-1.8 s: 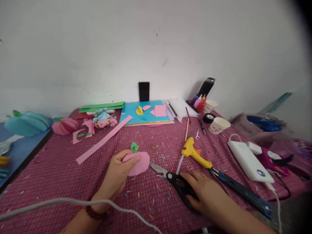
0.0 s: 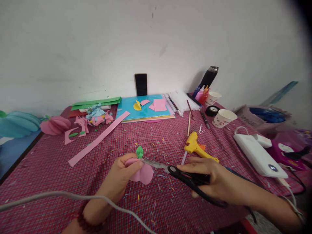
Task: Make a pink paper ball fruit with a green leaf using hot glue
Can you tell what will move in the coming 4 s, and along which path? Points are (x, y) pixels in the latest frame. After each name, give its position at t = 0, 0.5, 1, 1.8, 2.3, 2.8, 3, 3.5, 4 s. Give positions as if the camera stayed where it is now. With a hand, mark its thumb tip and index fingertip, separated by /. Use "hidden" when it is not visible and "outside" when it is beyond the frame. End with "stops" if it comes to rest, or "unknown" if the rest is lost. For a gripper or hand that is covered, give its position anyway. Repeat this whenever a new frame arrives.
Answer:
pink paper fruit with green leaf: (140, 168) (140, 168) (141, 171) (149, 184) (140, 161) (148, 152) stops
black-handled scissors: (179, 174) (178, 173) (167, 164) (169, 157) stops
left hand: (144, 162)/(140, 167) (145, 161)/(140, 167) (146, 164)/(139, 164) (154, 179)/(148, 178) (142, 159)/(137, 161) (139, 169)/(127, 151) (141, 170)/(139, 168) (140, 168)/(141, 164) (137, 157)/(139, 164)
right hand: (188, 193)/(172, 169) (186, 188)/(172, 169) (180, 173)/(170, 168) (152, 174)/(158, 175) (154, 161)/(153, 157) (157, 153)/(159, 160) (158, 153)/(160, 160) (157, 155)/(158, 162) (160, 157)/(158, 161)

